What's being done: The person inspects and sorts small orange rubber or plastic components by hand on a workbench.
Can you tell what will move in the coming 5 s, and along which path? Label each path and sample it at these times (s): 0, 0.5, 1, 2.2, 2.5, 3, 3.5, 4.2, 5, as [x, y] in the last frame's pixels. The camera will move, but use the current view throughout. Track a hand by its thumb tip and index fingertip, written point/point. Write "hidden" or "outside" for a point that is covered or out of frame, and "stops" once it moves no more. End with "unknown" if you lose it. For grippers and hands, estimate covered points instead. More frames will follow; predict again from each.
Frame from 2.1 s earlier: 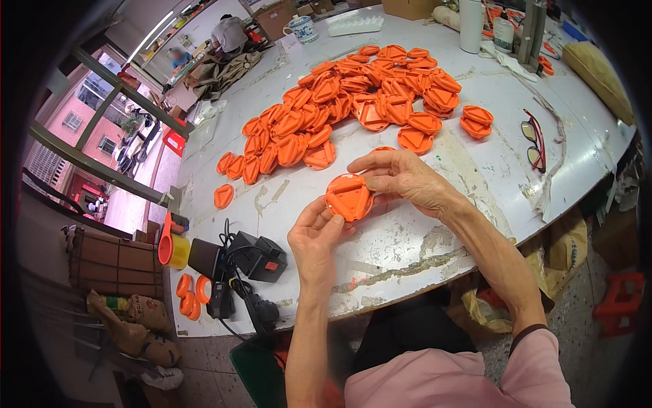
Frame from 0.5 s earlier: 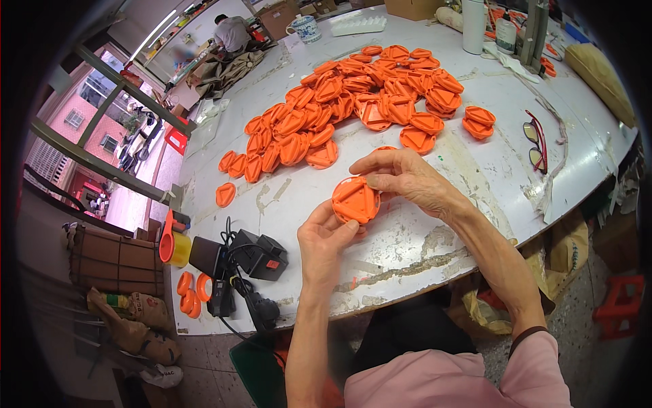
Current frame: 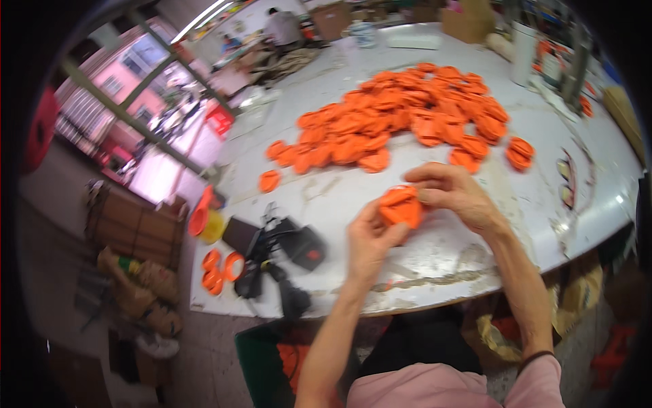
orange plastic disc with triangle ridge: [401, 207] [370, 309] [331, 377] hidden hidden hidden hidden hidden hidden
orange plastic disc with triangle ridge: [374, 160] [374, 160] hidden [381, 159] [389, 158] [411, 185] [410, 180] [393, 179] [398, 182]
left hand: [408, 224]/[397, 197] [389, 320]/[372, 286] [335, 374]/[324, 370] [417, 338]/[418, 326] [456, 251]/[458, 229] [411, 194]/[404, 170] [399, 181]/[397, 172] [371, 186]/[373, 174] [372, 187]/[376, 174]
right hand: [420, 197]/[408, 183] [421, 211]/[412, 192] [431, 204]/[423, 183] [384, 169]/[389, 150] [392, 168]/[400, 156] [422, 195]/[422, 175] [422, 187]/[421, 166] [418, 191]/[396, 160] [419, 182]/[402, 163]

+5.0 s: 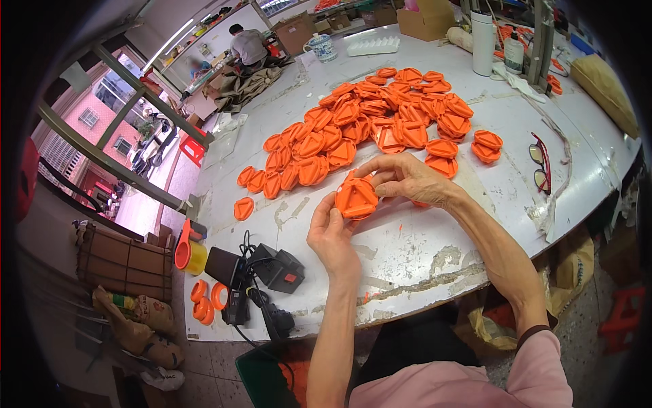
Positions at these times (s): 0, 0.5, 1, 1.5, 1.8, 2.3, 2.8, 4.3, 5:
orange plastic disc with triangle ridge: [357, 199] [355, 198] [356, 198] [359, 199] [360, 199] [359, 196] [354, 205] [355, 210] [384, 349]
left hand: [332, 207]/[335, 193] [331, 207]/[336, 196] [330, 206]/[338, 197] [332, 205]/[340, 197] [333, 205]/[341, 196] [337, 204]/[332, 194] [377, 214]/[336, 183] [381, 219]/[340, 191] [403, 360]/[375, 327]

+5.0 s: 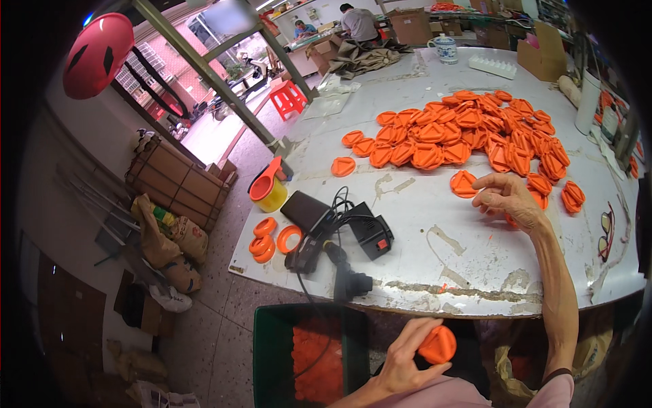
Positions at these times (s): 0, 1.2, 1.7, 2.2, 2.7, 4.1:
orange plastic disc with triangle ridge: [437, 345] [337, 384] hidden hidden hidden hidden
orange plastic disc with triangle ridge: [465, 184] [465, 184] [465, 184] [466, 192] [480, 203] [470, 195]
left hand: [447, 362]/[440, 321] [344, 376]/[335, 378] [349, 365]/[342, 357] [481, 314]/[488, 297] [480, 215]/[476, 189] [457, 200]/[453, 181]
right hand: [483, 198]/[476, 190] [488, 197]/[486, 186] [500, 183]/[500, 166] [466, 207]/[466, 184] [478, 215]/[474, 188] [488, 199]/[479, 183]

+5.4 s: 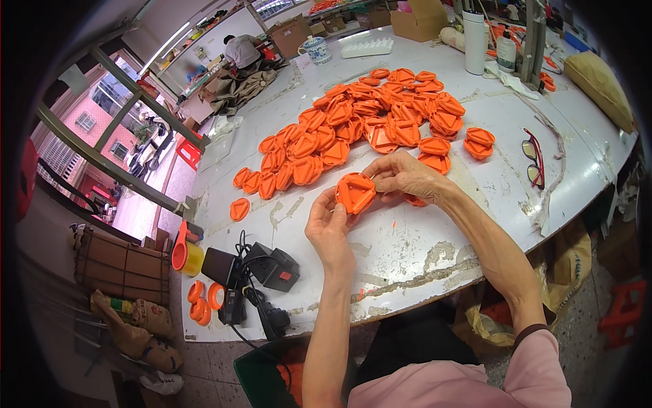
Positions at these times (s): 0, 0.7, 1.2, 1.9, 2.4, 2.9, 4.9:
orange plastic disc with triangle ridge: [356, 193] [355, 197] [352, 201] [355, 203] [354, 201] [353, 201] [358, 212]
left hand: [340, 203]/[337, 188] [335, 201]/[335, 191] [329, 202]/[332, 192] [326, 201]/[334, 192] [324, 201]/[333, 193] [332, 201]/[331, 193] [380, 215]/[344, 194]
right hand: [375, 190]/[364, 182] [371, 188]/[361, 181] [371, 193]/[359, 186] [375, 206]/[360, 193] [374, 203]/[362, 191] [373, 204]/[361, 193] [369, 203]/[360, 197]

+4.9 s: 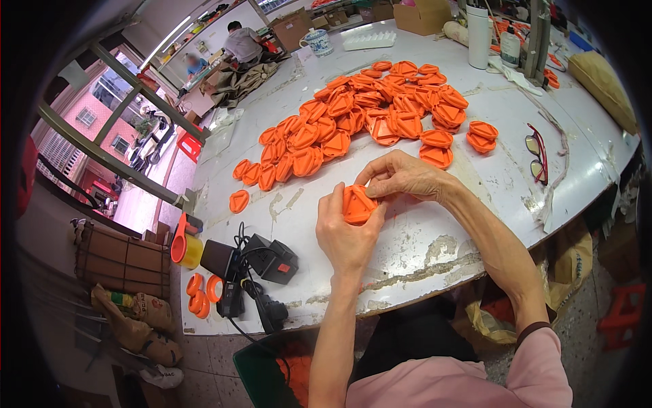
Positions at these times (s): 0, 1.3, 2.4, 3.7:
orange plastic disc with triangle ridge: [358, 204] [356, 224] [395, 306] hidden
left hand: [380, 208]/[343, 186] [370, 227]/[341, 199] [410, 314]/[382, 281] [417, 215]/[417, 198]
right hand: [369, 195]/[360, 189] [364, 198]/[358, 193] [418, 337]/[398, 282] [471, 217]/[452, 174]

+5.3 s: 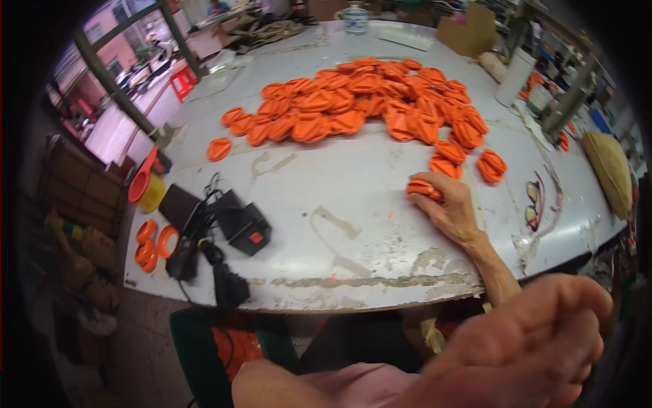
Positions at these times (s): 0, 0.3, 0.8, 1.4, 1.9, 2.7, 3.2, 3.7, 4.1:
orange plastic disc with triangle ridge: [424, 190] [438, 187] [436, 191] [440, 193] [390, 187] [398, 189] [396, 190] [417, 164] [409, 168]
right hand: [416, 195]/[417, 177] [426, 196]/[428, 178] [430, 198]/[431, 182] [431, 199]/[431, 182] [395, 173]/[391, 175] [406, 177]/[397, 169] [397, 174]/[393, 165] [430, 153]/[417, 145] [418, 156]/[406, 150]

